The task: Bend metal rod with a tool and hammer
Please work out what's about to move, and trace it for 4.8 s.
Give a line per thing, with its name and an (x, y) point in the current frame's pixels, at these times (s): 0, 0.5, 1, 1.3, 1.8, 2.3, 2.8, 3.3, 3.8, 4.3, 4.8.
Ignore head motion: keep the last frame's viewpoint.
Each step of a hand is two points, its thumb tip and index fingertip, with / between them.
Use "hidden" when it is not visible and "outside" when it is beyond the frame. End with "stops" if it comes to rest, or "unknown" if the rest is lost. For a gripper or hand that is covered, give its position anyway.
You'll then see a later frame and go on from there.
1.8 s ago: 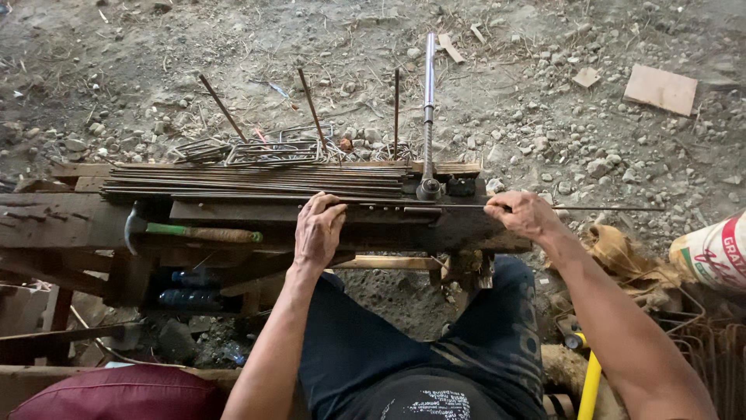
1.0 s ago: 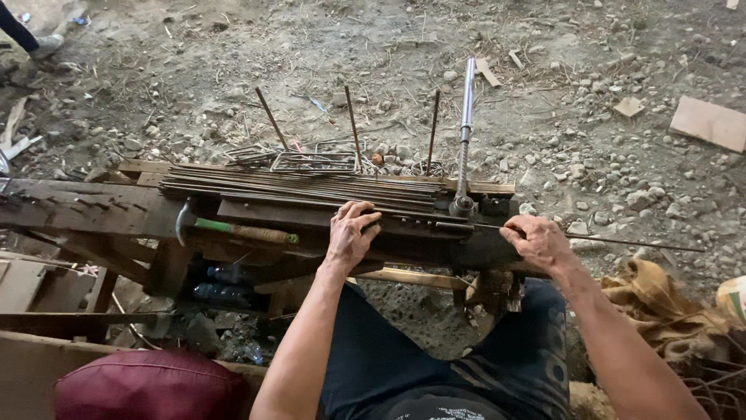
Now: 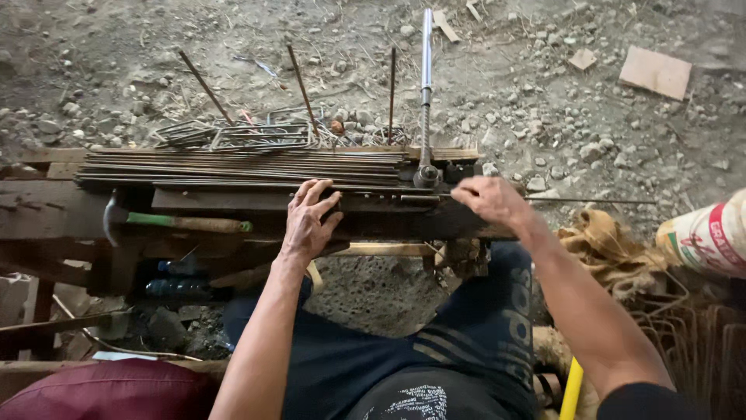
thin steel rod: (478, 197) (489, 199) (483, 198) (487, 200) (490, 199) (489, 202) (467, 239) (462, 280) (456, 296) (442, 290) (453, 276)
long metal bending lever: (427, 96) (427, 96) (516, 124) (539, 147) (537, 146) (543, 146) (579, 207) (590, 255) (596, 278) (596, 307) (598, 279)
left hand: (341, 217)/(340, 197) (340, 220)/(338, 199) (340, 219)/(339, 199) (340, 218)/(339, 199) (339, 217)/(338, 197) (336, 214)/(335, 196) (336, 220)/(333, 199) outside outside outside outside
right hand: (457, 191)/(459, 195) (445, 151)/(424, 135) (515, 130)/(512, 133) (542, 149)/(546, 153) (544, 150)/(544, 151) (547, 152)/(545, 154) (571, 206)/(578, 210) (560, 250)/(589, 250) (565, 269)/(589, 274) (559, 291)/(582, 301) (564, 270)/(587, 275)

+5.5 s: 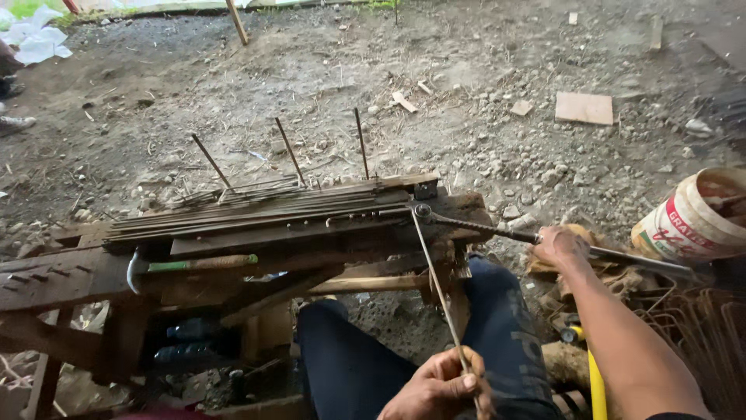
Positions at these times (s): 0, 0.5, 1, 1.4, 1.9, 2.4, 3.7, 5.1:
thin steel rod: (424, 247) (436, 212) (419, 219) (418, 190) hidden hidden (413, 88) (420, 207)
long metal bending lever: (548, 241) (549, 239) (546, 222) (410, 132) stops
left hand: (477, 378)/(480, 373) (465, 261)/(474, 251) (484, 311)/(477, 331) (487, 329)/(490, 317) (469, 319)/(471, 314) (443, 316)/(444, 311) (363, 249)/(367, 244) (393, 267)/(402, 265)
right hand: (547, 243)/(551, 247) (561, 238)/(549, 234) (509, 230)/(511, 212) (459, 253)/(445, 251) (528, 218)/(525, 218) (486, 190)/(485, 204) (497, 156)/(486, 163) (499, 205)/(515, 213)

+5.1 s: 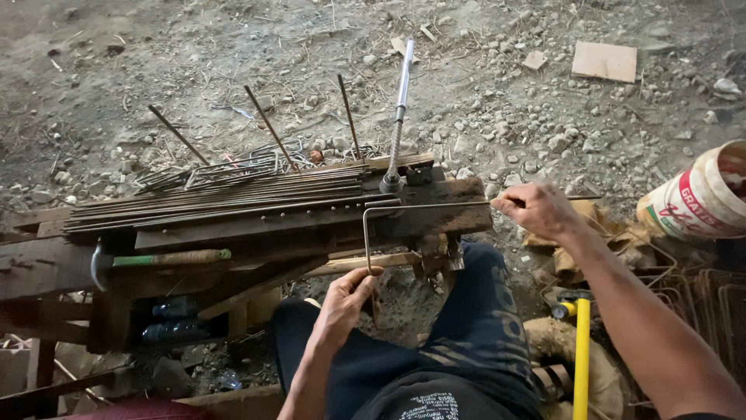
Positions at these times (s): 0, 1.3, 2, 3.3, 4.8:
long metal bending lever: (401, 113) (401, 113) (401, 113) (488, 143) (546, 252)
left hand: (374, 278)/(385, 273) (358, 257)/(355, 231) (360, 262)/(356, 232) (364, 281)/(350, 243) (362, 299)/(353, 253)
right hand: (497, 205)/(515, 215) (429, 199)/(434, 202) (405, 161)/(385, 152) (492, 145)/(496, 146) (529, 255)/(541, 257)

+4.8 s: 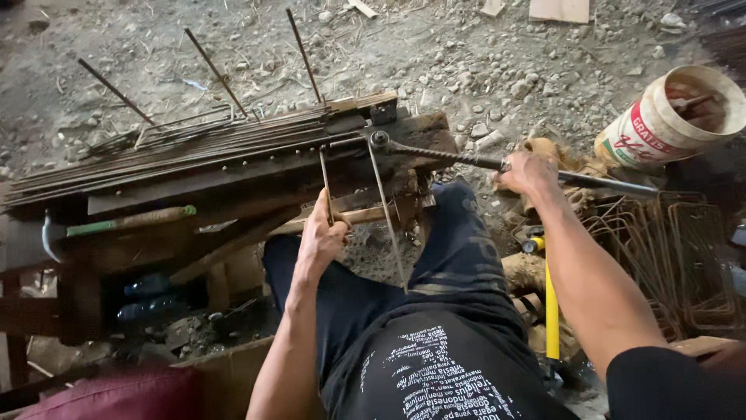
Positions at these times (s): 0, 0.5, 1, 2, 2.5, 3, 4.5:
thin steel rod: (369, 142) (369, 143) (371, 144) (369, 139) (367, 128) (358, 111) (336, 105)
long metal bending lever: (513, 167) (509, 177) (512, 175) (510, 166) (341, 50) stops
left hand: (341, 229)/(328, 189) (343, 226)/(328, 191) (392, 267)/(400, 258) (409, 271)/(412, 266) (394, 241)/(408, 240) (352, 189)/(358, 159) (275, 53)/(282, 78)
right hand: (498, 176)/(509, 178) (494, 183)/(508, 188) (495, 181)/(511, 184) (499, 167)/(507, 171) (406, 236)/(379, 228) (388, 160)/(386, 152) (311, 12)/(323, 32)

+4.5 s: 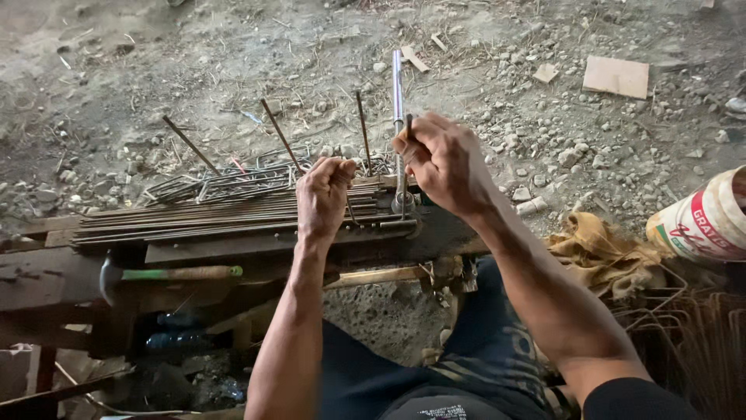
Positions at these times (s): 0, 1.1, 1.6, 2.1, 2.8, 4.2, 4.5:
thin steel rod: (403, 217) (345, 272) (337, 261) (337, 259) (327, 257) (324, 235) (322, 230)
left hand: (352, 160)/(352, 178) (341, 303)/(357, 286) (329, 294)/(345, 277) (334, 289)/(338, 274) (328, 285)/(327, 270) (318, 258)/(317, 241) (320, 253)/(318, 235)
right hand: (396, 139)/(403, 154) (573, 224)/(552, 227) (549, 221)/(530, 225) (522, 228)/(506, 232) (492, 234)/(476, 236) (464, 208)/(458, 222) (453, 207)/(451, 221)

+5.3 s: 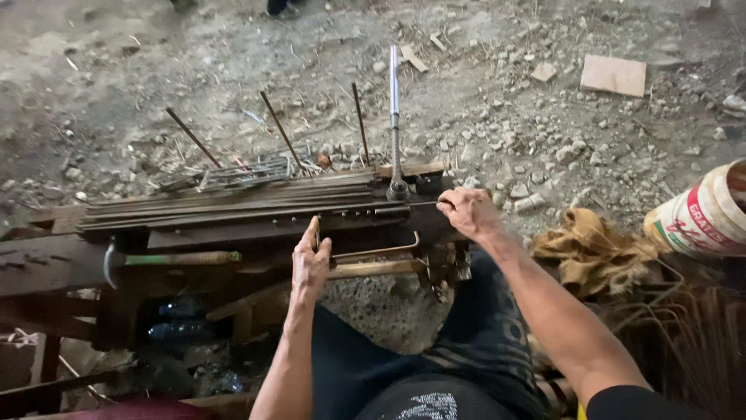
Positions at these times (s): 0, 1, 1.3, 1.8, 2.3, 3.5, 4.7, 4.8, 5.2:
thin steel rod: (322, 213) (398, 225) (386, 220) (316, 213) (322, 214) stops
long metal bending lever: (395, 120) (395, 120) (395, 120) (395, 120) (395, 120) (472, 134) (507, 155) (513, 161) (544, 204)
left hand: (327, 241)/(317, 217) (377, 245)/(382, 225) (374, 254)/(380, 236) (316, 245)/(312, 226) (325, 248)/(320, 224) (322, 254)/(316, 227) (419, 257)/(414, 254) stops
right hand: (441, 206)/(443, 203) (417, 181)/(422, 185) (437, 173)/(440, 179) (462, 188)/(457, 193) (472, 195)/(469, 216) (465, 140)/(460, 145) (512, 155)/(511, 158) (515, 162)/(515, 162) (541, 212)/(548, 212)

